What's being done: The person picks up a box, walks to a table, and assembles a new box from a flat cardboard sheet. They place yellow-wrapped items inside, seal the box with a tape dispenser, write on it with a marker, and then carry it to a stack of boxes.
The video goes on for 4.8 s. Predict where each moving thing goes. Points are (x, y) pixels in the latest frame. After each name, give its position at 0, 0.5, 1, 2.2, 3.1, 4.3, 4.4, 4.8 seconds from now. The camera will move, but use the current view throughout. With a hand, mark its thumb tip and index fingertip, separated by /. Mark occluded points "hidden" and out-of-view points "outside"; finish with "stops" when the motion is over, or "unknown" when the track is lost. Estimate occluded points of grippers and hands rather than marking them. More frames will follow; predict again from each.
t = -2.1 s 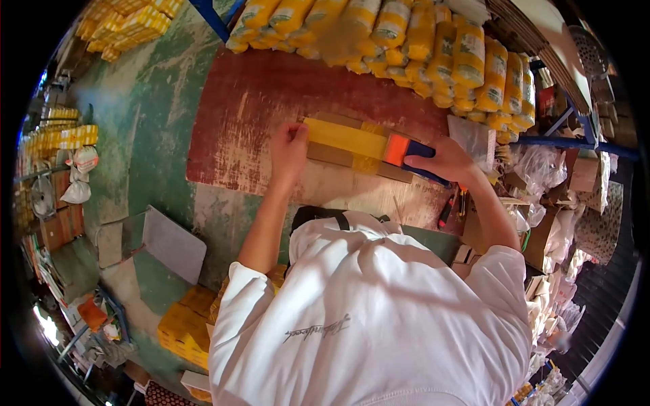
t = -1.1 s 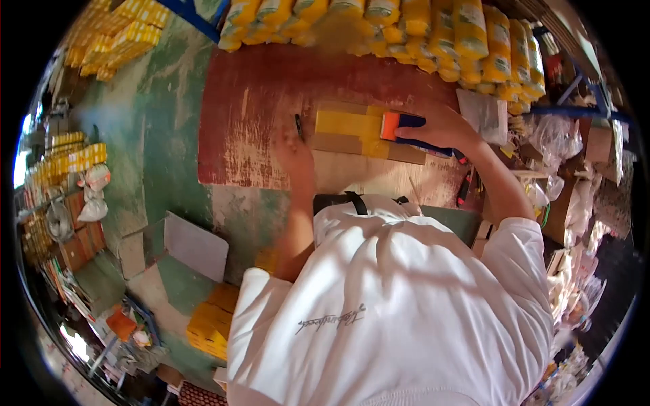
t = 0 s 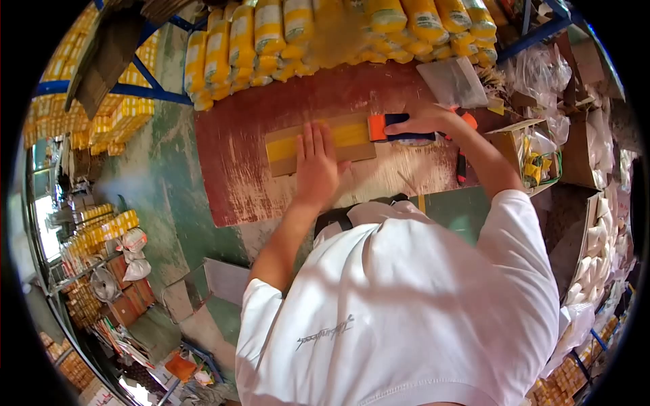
cardboard box with yellow tape: (321, 143) (350, 140) (382, 143) (316, 151) (325, 146) (344, 141) (345, 141) (354, 135)
orange and blue tape dispenser: (400, 128) (428, 128) (369, 126) (333, 144) (389, 133) (429, 135) (427, 135) (351, 125)
left hand: (351, 165)/(326, 126) (361, 156)/(381, 110) (344, 163)/(328, 112) (298, 174)/(265, 143) (358, 169)/(324, 129) (388, 157)/(394, 111) (387, 159)/(389, 110) (323, 166)/(302, 106)
right hand: (388, 134)/(395, 122) (421, 132)/(426, 124) (358, 130)/(369, 116) (319, 148)/(314, 125) (377, 139)/(404, 130) (423, 135)/(429, 137) (421, 133)/(430, 135) (337, 134)/(362, 123)

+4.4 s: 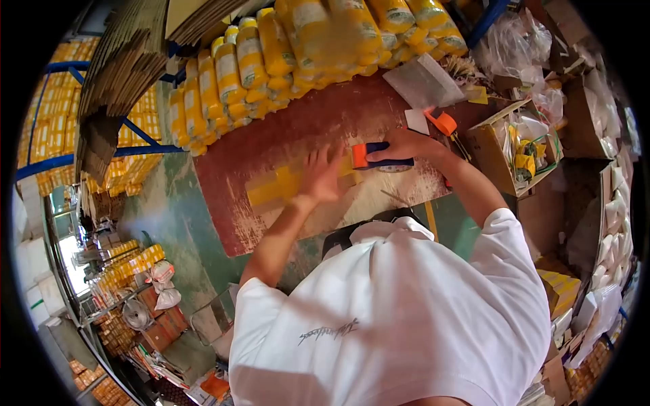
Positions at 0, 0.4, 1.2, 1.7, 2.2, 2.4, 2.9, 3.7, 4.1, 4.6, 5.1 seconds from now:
cardboard box with yellow tape: (301, 180) (299, 177) (254, 197) (261, 193) (257, 193) (258, 193) (269, 187) (312, 184) (301, 187) (308, 185) (308, 184)
orange and blue tape dispenser: (380, 156) (286, 173) (258, 189) (302, 166) (307, 167) (325, 158) (338, 156) (281, 190) (294, 188) (334, 173) (383, 155)
left hand: (345, 188)/(337, 140) (278, 209)/(247, 162) (249, 221)/(208, 198) (256, 217)/(215, 195) (306, 201)/(258, 169) (307, 200)/(261, 168) (305, 195)/(283, 149) (286, 215)/(255, 180) (281, 213)/(242, 188) (286, 211)/(248, 188) (331, 203)/(295, 172)
right hand: (369, 159)/(387, 154) (272, 186)/(301, 166) (247, 200)/(274, 176) (290, 176)/(317, 154) (297, 176)/(319, 158) (314, 167)/(330, 151) (331, 163)/(325, 147) (269, 199)/(273, 180) (284, 196)/(282, 172) (325, 182)/(350, 165) (375, 165)/(399, 148)

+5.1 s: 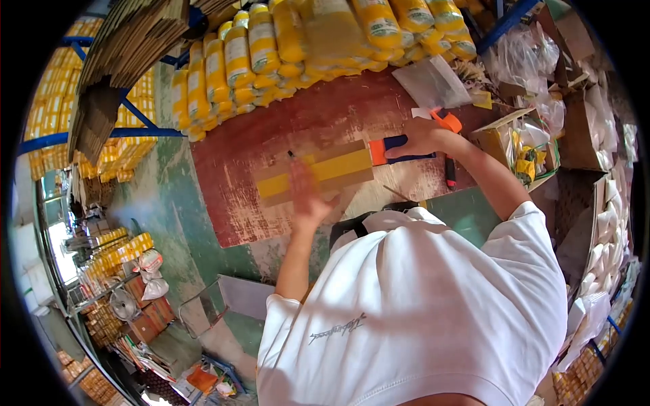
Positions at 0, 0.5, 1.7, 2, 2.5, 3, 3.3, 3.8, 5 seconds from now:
cardboard box with yellow tape: (314, 174) (314, 174) (320, 175) (310, 181) (316, 188) (316, 187) (307, 190) (254, 219) (268, 199)
orange and blue tape dispenser: (398, 149) (419, 147) (401, 158) (411, 151) stops
black marker pen: (291, 155) (291, 155) (291, 155) (291, 155) (291, 155) (291, 155) (291, 155) (291, 155) (338, 146)
left hand: (339, 194)/(305, 161) (390, 177)/(361, 142) (377, 178)/(377, 156) (372, 178)/(367, 168) (317, 219)/(317, 216) (264, 181)/(277, 182) (266, 204)/(282, 201) (246, 255)/(252, 246) (253, 229)/(269, 227)
right hand: (390, 158)/(412, 143) (413, 153)/(431, 144) (396, 163)/(400, 157) (415, 153)/(417, 146) (375, 194)/(372, 152) (358, 153)/(349, 164) (345, 151)/(341, 157) (258, 181)/(262, 181) (325, 157)/(332, 162)

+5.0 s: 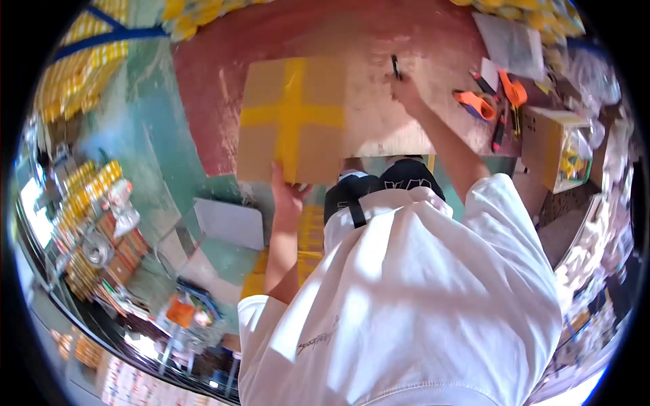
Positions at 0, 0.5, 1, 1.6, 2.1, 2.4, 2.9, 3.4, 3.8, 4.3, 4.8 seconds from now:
cardboard box with yellow tape: (292, 119) (318, 105) (317, 108) (317, 108) (317, 111) (319, 109) (313, 110) stops
black marker pen: (396, 68) (384, 146) (412, 134) (460, 54) (330, 70) (346, 80) (360, 70) (376, 124) (387, 133) (383, 137) (380, 137)
black marker cap: hidden hidden (380, 144) (285, 181) (293, 157) (288, 157) (292, 139) (321, 137) (337, 142) (341, 145) (354, 149)
left hand: (273, 164)/(291, 159) (322, 150)/(334, 139) (393, 152)/(385, 142) (293, 179)/(293, 183) (296, 151)/(297, 157) (291, 148)/(294, 156) (295, 143)/(293, 138) (325, 143)/(322, 130) (341, 149)/(340, 135) (343, 152)/(342, 138) (350, 155)/(354, 138)
right hand: (381, 77)/(385, 84) (383, 154)/(376, 142) (398, 135)/(390, 139) (448, 55)/(444, 59) (321, 73)/(328, 67) (337, 78)/(343, 75) (350, 65)/(352, 68) (366, 119)/(370, 127) (382, 128)/(381, 135) (375, 133)/(377, 139) (366, 138)/(373, 141)

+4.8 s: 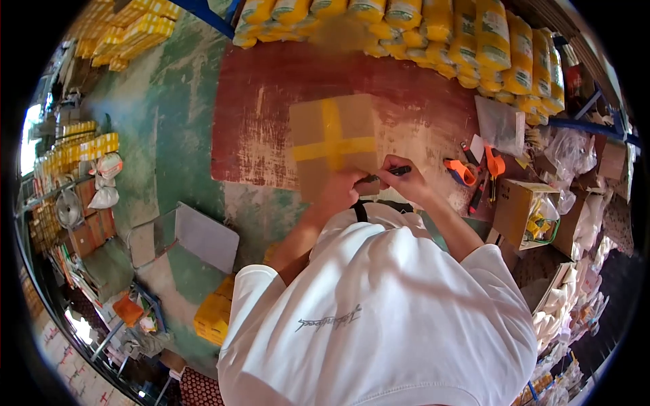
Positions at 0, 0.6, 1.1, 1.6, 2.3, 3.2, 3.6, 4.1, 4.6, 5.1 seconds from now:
cardboard box with yellow tape: (334, 147) (339, 148) (338, 153) (330, 201) (445, 304) (482, 339) (491, 345) (505, 334) (498, 298) (486, 289)
black marker pen: (389, 174) (405, 131) (406, 132) (406, 132) (406, 132) hidden hidden hidden hidden hidden
left hand: (362, 183)/(368, 171) (307, 170)/(297, 164) (302, 159)/(312, 161) (287, 205)/(297, 205) (444, 318)/(440, 305) (499, 337)/(493, 334) (504, 344)/(499, 341) (517, 331)/(512, 328) (508, 294)/(503, 292) (496, 285)/(492, 284)
right hand: (379, 171)/(383, 175) (411, 144)/(406, 128) (368, 150)/(373, 146) (361, 207)/(362, 209) (455, 321)/(442, 307) (471, 354)/(470, 346) (483, 360)/(483, 353) (499, 346)/(499, 340) (493, 309)/(490, 305) (480, 300)/(476, 297)

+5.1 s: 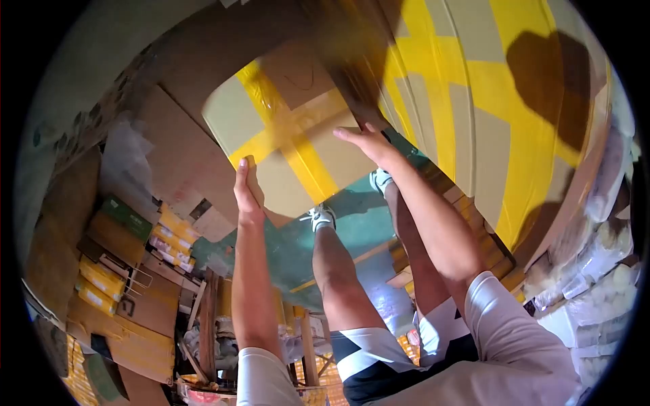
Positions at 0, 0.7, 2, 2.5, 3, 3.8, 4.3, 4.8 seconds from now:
cardboard box with yellow tape: (287, 132) (367, 253) (398, 236) (424, 174) (422, 162) (508, 362) hidden hidden
left hand: (242, 164)/(256, 156) (323, 267)/(331, 258) (367, 235)/(365, 235) (416, 155)/(408, 158) (412, 144)/(404, 148) (471, 404)/(461, 373) unknown
right hand: (337, 135)/(341, 126) (402, 266)/(399, 245) (425, 254)/(417, 240) (433, 201)/(426, 193) (432, 188)/(424, 181) (520, 373)/(527, 342) unknown

